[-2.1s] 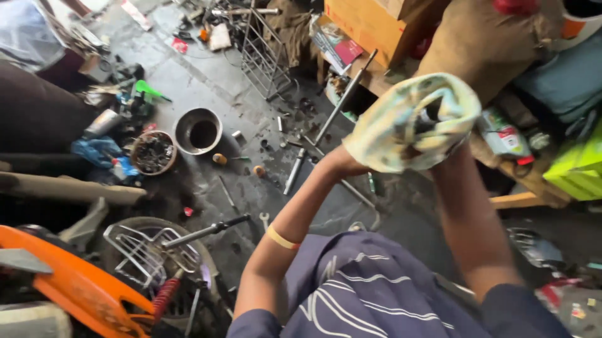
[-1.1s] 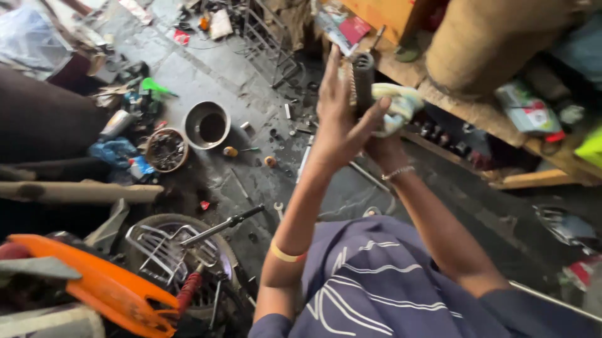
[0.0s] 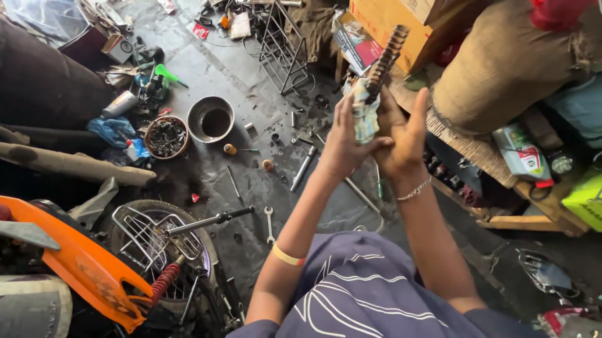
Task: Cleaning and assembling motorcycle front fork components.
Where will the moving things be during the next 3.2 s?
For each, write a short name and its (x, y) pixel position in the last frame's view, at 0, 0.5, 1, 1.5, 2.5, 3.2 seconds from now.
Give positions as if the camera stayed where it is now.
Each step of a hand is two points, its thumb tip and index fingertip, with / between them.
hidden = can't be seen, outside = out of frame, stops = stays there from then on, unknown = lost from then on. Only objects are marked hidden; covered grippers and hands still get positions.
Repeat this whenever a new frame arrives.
striped cleaning cloth: (365, 113) (359, 142) (347, 133) (355, 134) (372, 136) (364, 142)
long fork coil spring: (381, 68) (388, 112) (370, 115) (385, 102) (436, 80) (421, 110)
left hand: (391, 143)/(354, 90) (377, 149)/(367, 134) (355, 138)/(345, 128) (365, 136)/(353, 118) (376, 154)/(370, 132) (370, 166)/(365, 145)
right hand: (425, 88)/(371, 83) (373, 83)/(383, 111) (352, 98)/(359, 109) (365, 86)/(372, 98) (408, 97)/(405, 106) (391, 105)/(398, 113)

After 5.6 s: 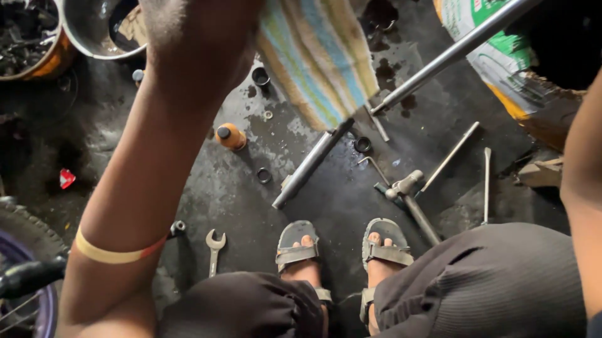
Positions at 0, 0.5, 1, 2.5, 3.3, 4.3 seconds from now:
striped cleaning cloth: hidden (343, 76) (454, 175) (307, 179) (300, 192) (326, 198)
long fork coil spring: hidden hidden outside (448, 210) stops
metal fork cap bolt: hidden (350, 83) (350, 83) (350, 83) (322, 113) hidden

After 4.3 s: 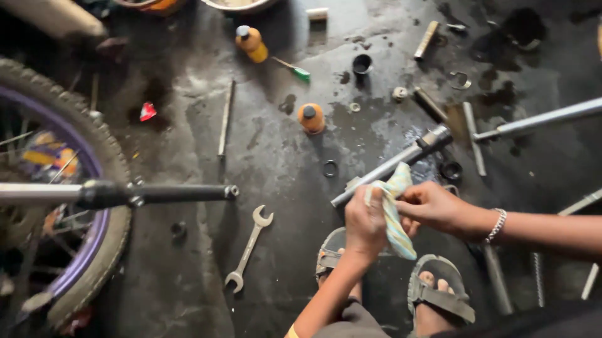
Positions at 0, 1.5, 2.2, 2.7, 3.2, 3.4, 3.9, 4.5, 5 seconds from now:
striped cleaning cloth: (395, 211) (394, 236) (389, 192) (396, 221) (382, 223) (381, 194) (392, 243) (396, 238) (402, 261)
metal fork cap bolt: hidden (402, 199) (409, 183) hidden hidden hidden hidden hidden hidden
left hand: (385, 191)/(382, 195) (372, 205)/(403, 209) (394, 208)/(376, 182) (371, 186)/(372, 177) (370, 187)/(378, 188) (380, 202)/(369, 188) (386, 207)/(393, 205) (384, 215)/(389, 207) (403, 236)/(401, 228)
right hand: (394, 206)/(396, 217) (403, 219)/(386, 195) (407, 170)/(409, 184) (389, 197)/(404, 193) (378, 196)/(384, 195) (389, 188)/(391, 202) (399, 230)/(397, 214) (400, 223)/(398, 213) (457, 255)/(445, 236)

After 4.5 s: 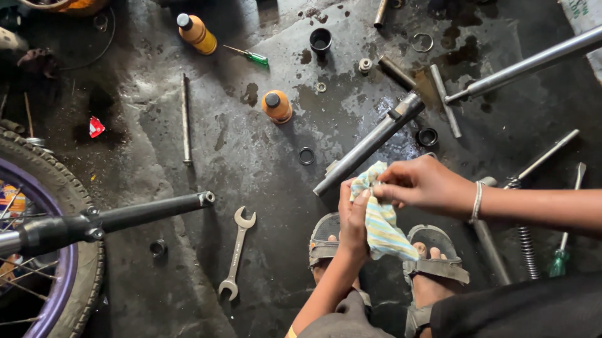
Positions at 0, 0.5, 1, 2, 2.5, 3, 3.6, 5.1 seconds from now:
striped cleaning cloth: (381, 214) (390, 235) (389, 223) (302, 147) (306, 199) (336, 185) (366, 203) (432, 214)
metal fork cap bolt: hidden hidden (565, 181) (528, 188) stops
metal fork cap bolt: (365, 65) (365, 65) hidden hidden hidden (359, 87) (367, 187) hidden
left hand: (365, 193)/(369, 183) (388, 210)/(384, 202) (389, 201)/(387, 197) (320, 129)/(315, 121) (305, 196)/(300, 183) (327, 179)/(318, 167) (348, 174)/(354, 178) (421, 237)/(436, 219)
right hand: (382, 198)/(379, 188) (443, 219)/(429, 202) (571, 196)/(559, 172) unknown

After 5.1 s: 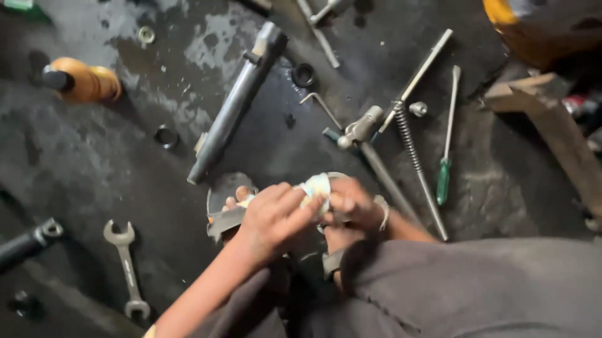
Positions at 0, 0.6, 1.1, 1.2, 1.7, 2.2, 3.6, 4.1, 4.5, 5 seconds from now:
striped cleaning cloth: (315, 191) (327, 204) (317, 192) (312, 190) (315, 192) (303, 142) (91, 184) (48, 81) (67, 90) (82, 107)
metal fork cap bolt: hidden (404, 168) (442, 103) (452, 104) stops
ball-peen hammer: (378, 164) (378, 164) (378, 164) (378, 164) (380, 158) (447, 260) (449, 157) (385, 112) (300, 53) outside
T-handle socket wrench with teal grip: (406, 94) (406, 94) (406, 94) (406, 94) (406, 94) (399, 111) (121, 126) outside outside outside
long green-handled flat screwdriver: (449, 141) (449, 141) (449, 141) (449, 141) (449, 141) (449, 141) (465, 130) (366, 102) (247, 68) outside
left hand: (310, 218)/(318, 197) (313, 232)/(322, 215) (307, 222)/(313, 203) (309, 216)/(310, 200) (315, 198)/(295, 194) (345, 159)/(353, 148) outside/(8, 156) outside (25, 39)/(20, 57) (33, 60)/(26, 77)
right hand: (332, 204)/(316, 207) (410, 180)/(401, 167) (439, 117)/(449, 106) (418, 136)/(421, 137) (381, 174)/(391, 163) (440, 276)/(458, 266) (426, 174)/(446, 169) unknown

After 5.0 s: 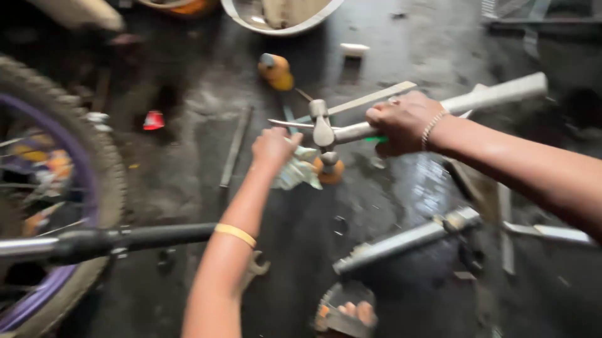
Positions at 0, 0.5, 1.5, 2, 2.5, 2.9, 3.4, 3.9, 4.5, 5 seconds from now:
striped cleaning cloth: (296, 171) (278, 187) outside outside (545, 303) outside outside outside (499, 320) (356, 194)
ball-peen hammer: (414, 115) (347, 86) (373, 116) (373, 116) (373, 116) (373, 116) (373, 116) (373, 116) hidden hidden
long green-handled flat screwdriver: (343, 131) (316, 93) (309, 96) stops
left hand: (299, 137)/(284, 140) (274, 160)/(266, 168) outside (457, 323)/(462, 323) (577, 267)/(574, 254) outside outside/(447, 328) outside/(442, 325) (423, 322)/(426, 271) (359, 183)/(372, 181)
right hand: (382, 149)/(383, 127) (346, 92)/(345, 85) outside outside outside outside outside outside (498, 307)/(501, 310) (434, 331)/(410, 325)

